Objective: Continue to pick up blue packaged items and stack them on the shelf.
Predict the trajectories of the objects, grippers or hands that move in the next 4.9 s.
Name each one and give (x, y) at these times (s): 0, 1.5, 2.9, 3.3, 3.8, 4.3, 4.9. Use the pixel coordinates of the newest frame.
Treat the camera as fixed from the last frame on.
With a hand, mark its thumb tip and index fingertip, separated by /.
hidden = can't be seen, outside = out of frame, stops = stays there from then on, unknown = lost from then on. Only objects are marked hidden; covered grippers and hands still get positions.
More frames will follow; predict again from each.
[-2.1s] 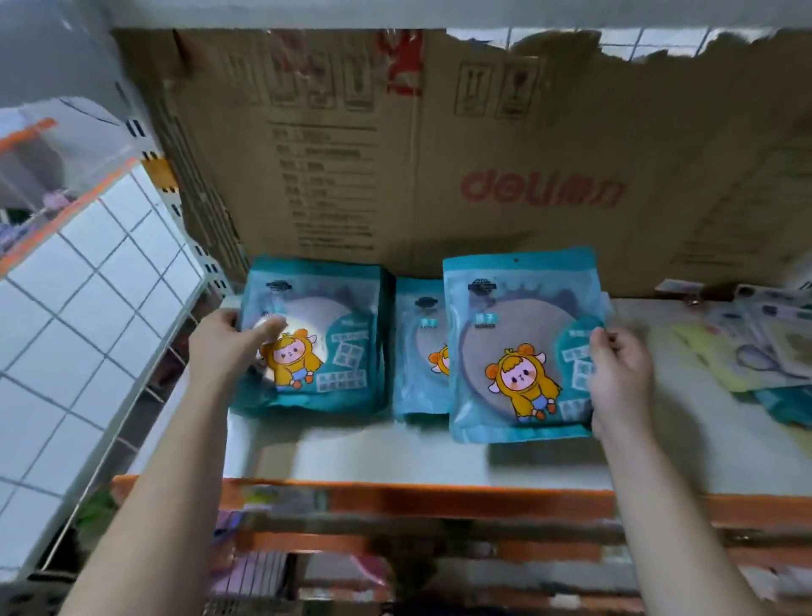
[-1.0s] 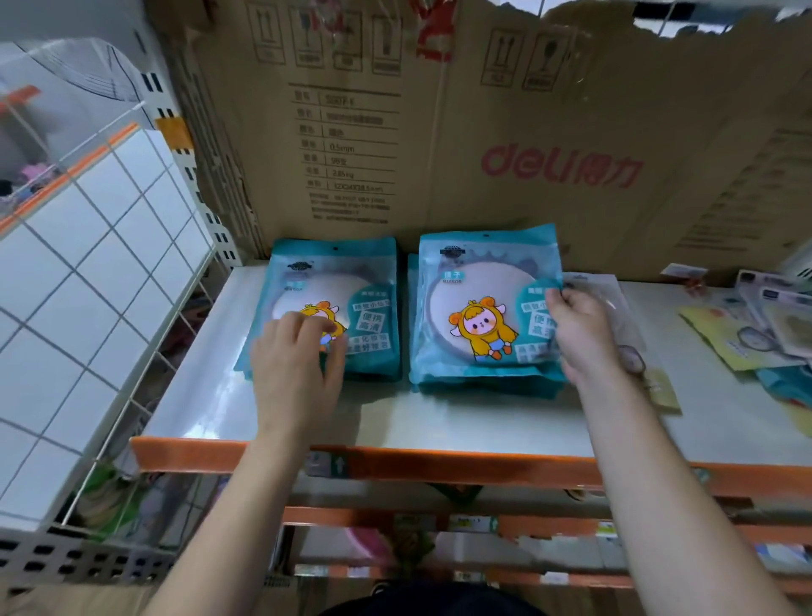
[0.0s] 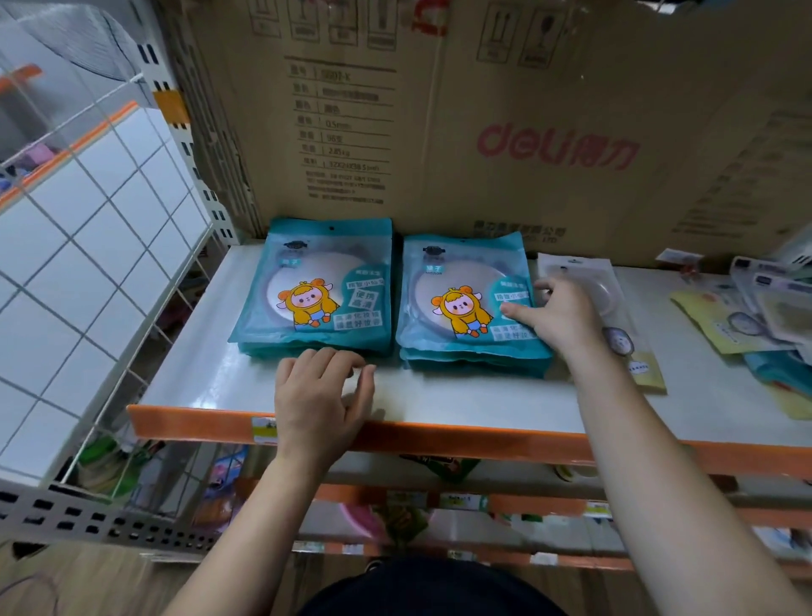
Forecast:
left hand: (365, 362)/(355, 366) outside outside outside outside outside outside
right hand: (502, 303)/(534, 282) outside outside outside outside outside outside

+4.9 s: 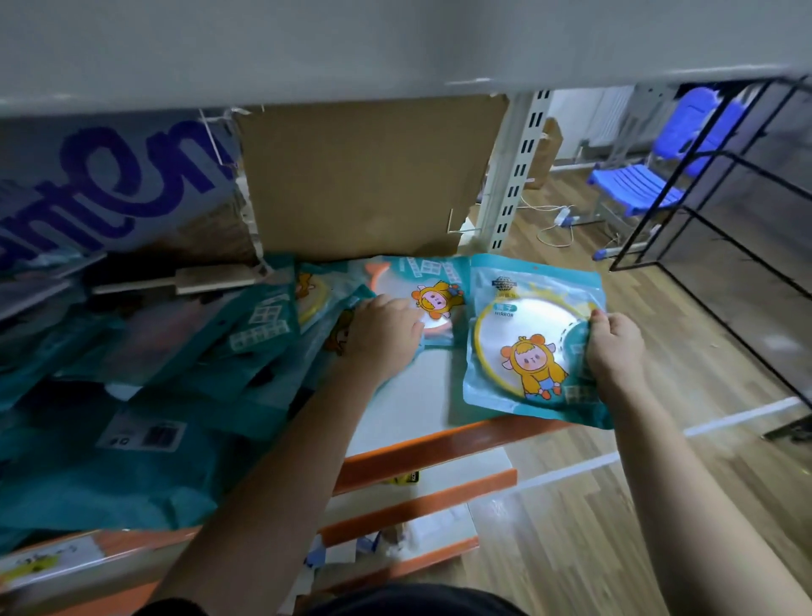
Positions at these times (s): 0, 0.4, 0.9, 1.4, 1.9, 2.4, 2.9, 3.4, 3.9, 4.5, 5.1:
teal packet with yellow-rimmed round mirror: (534, 339) (528, 339) (560, 350) (558, 372) (556, 370) (563, 375) (534, 363) (278, 388) outside outside outside
teal packet with pink-rimmed round mirror: (419, 297) (415, 308) (453, 351) (463, 416) (463, 421) (461, 415) (392, 399) outside hidden hidden outside
left hand: (418, 317)/(414, 323) (442, 362)/(424, 352) (439, 372)/(440, 378) (435, 434)/(437, 433) (461, 438)/(451, 470) (469, 430)/(481, 446) (409, 407)/(402, 409) outside outside unknown
right hand: (598, 309)/(585, 328) (586, 306)/(572, 326) (618, 323)/(597, 338) (612, 342)/(595, 360) (610, 339)/(591, 355) (617, 343)/(602, 363) (591, 335)/(581, 358) (369, 315)/(360, 352) outside outside outside

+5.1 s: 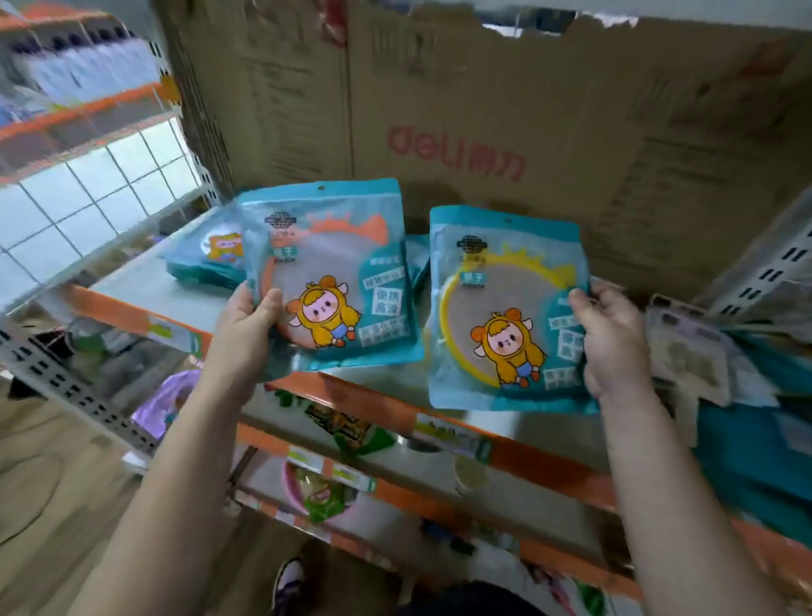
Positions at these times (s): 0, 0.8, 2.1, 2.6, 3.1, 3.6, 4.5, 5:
teal packet with yellow-rimmed round mirror: (510, 310) (318, 271) (321, 238) (328, 247) (325, 249) (332, 254) hidden hidden
teal packet with pink-rimmed round mirror: (332, 277) (239, 229) (238, 230) (238, 230) (238, 230) (238, 230) hidden hidden
left hand: (275, 290)/(283, 287) (217, 218)/(204, 218) (230, 269)/(236, 259) (233, 278)/(238, 262) (234, 277)/(239, 263) (390, 309)/(397, 298) outside outside
right hand: (572, 290)/(566, 284) (419, 280)/(414, 274) (402, 247)/(401, 243) (377, 262)/(408, 255) (382, 266)/(415, 262) (506, 348)/(523, 338) outside outside

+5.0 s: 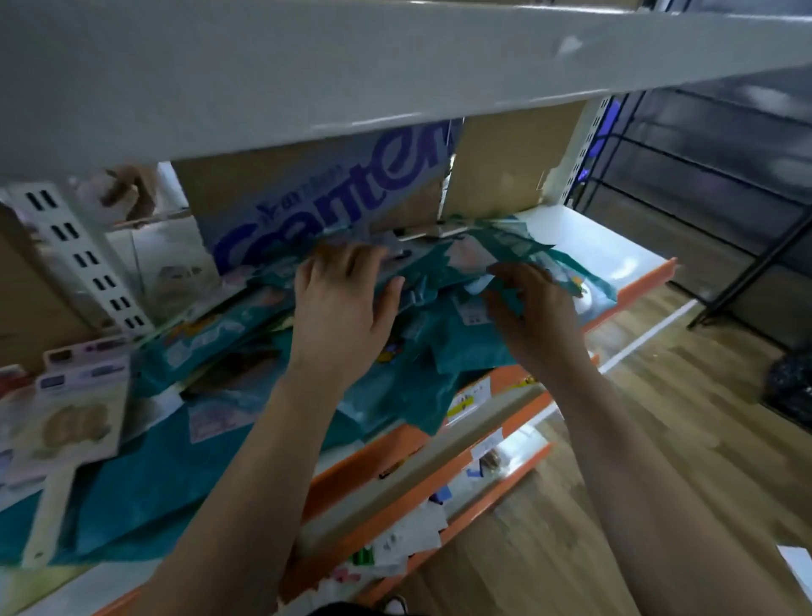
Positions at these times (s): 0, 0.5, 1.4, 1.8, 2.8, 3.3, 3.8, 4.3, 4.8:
teal packet with orange-rimmed round mirror: (467, 258) (467, 258) (473, 260) (500, 264) (539, 242) (565, 256) (553, 267) (557, 270) (520, 260)
teal packet with orange-rimmed round mirror: hidden hidden hidden hidden (515, 247) (508, 244) (540, 260) (533, 260) (508, 292)
left hand: (391, 274)/(375, 257) (466, 245)/(441, 233) (493, 292)/(462, 292) (521, 286)/(490, 286) (534, 290)/(502, 288) (489, 281)/(492, 285) (516, 290)/(512, 283) (515, 277)/(514, 276) (485, 342)/(497, 316)
right hand: (490, 292)/(488, 270) (527, 245)/(524, 230) (506, 272)/(502, 252) (565, 243)/(561, 236) (576, 239)/(570, 231) (608, 232)/(596, 240) (587, 248)/(575, 247) (593, 258)/(587, 261) (565, 242)/(558, 248)

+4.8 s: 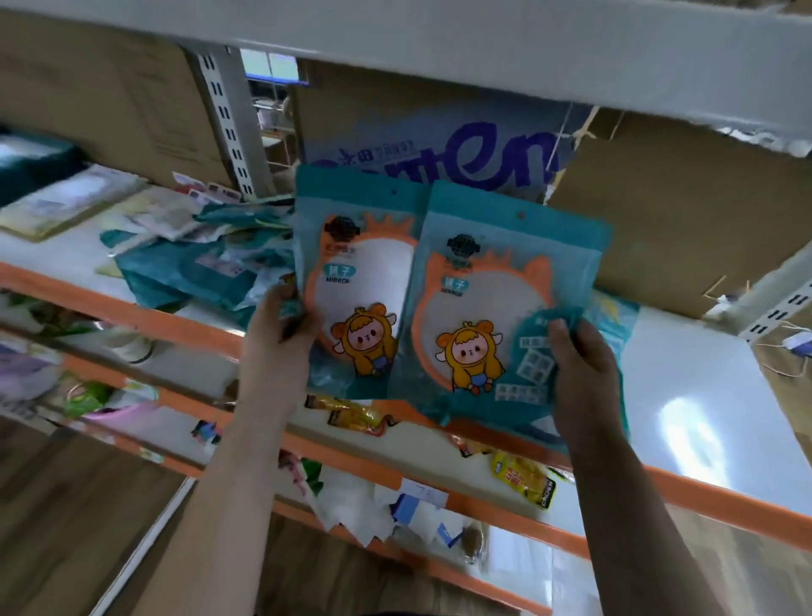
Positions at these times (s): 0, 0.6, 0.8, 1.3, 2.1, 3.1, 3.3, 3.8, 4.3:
teal packet with orange-rimmed round mirror: (497, 311) (185, 255) (125, 252) (52, 189) outside outside outside outside outside
teal packet with orange-rimmed round mirror: (358, 285) outside outside outside outside outside outside stops
left hand: (319, 313)/(318, 288) outside outside outside outside outside outside outside outside
right hand: (553, 323)/(540, 323) (230, 261)/(220, 272) (157, 240)/(157, 253) (80, 178)/(72, 185) outside outside outside outside outside/(2, 162)

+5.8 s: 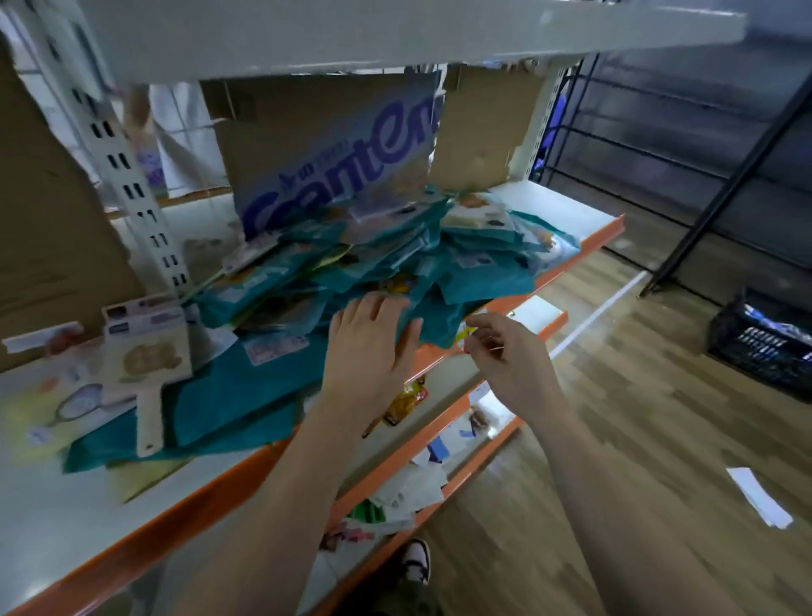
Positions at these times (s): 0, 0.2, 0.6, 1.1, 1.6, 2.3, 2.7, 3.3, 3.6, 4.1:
teal packet with yellow-rimmed round mirror: (480, 216) (480, 216) (480, 216) (472, 217) (496, 226) (564, 237) (536, 209) (524, 162) (530, 169) (531, 191)
left hand: (411, 319)/(401, 310) (458, 250)/(444, 245) (500, 202)/(487, 198) (500, 208)/(478, 213) (510, 220)/(488, 227) (534, 197)/(519, 191) (505, 195)/(494, 194) (527, 185)/(527, 176) (503, 190)/(496, 201) (484, 223)/(451, 233)
right hand: (471, 338)/(467, 322) (507, 274)/(501, 263) (520, 222)/(518, 218) (485, 212)/(499, 204) (523, 208)/(524, 197) (570, 209)/(560, 199) (574, 166)/(561, 161) (551, 183)/(537, 185) (565, 172)/(550, 180) (564, 187)/(556, 194)

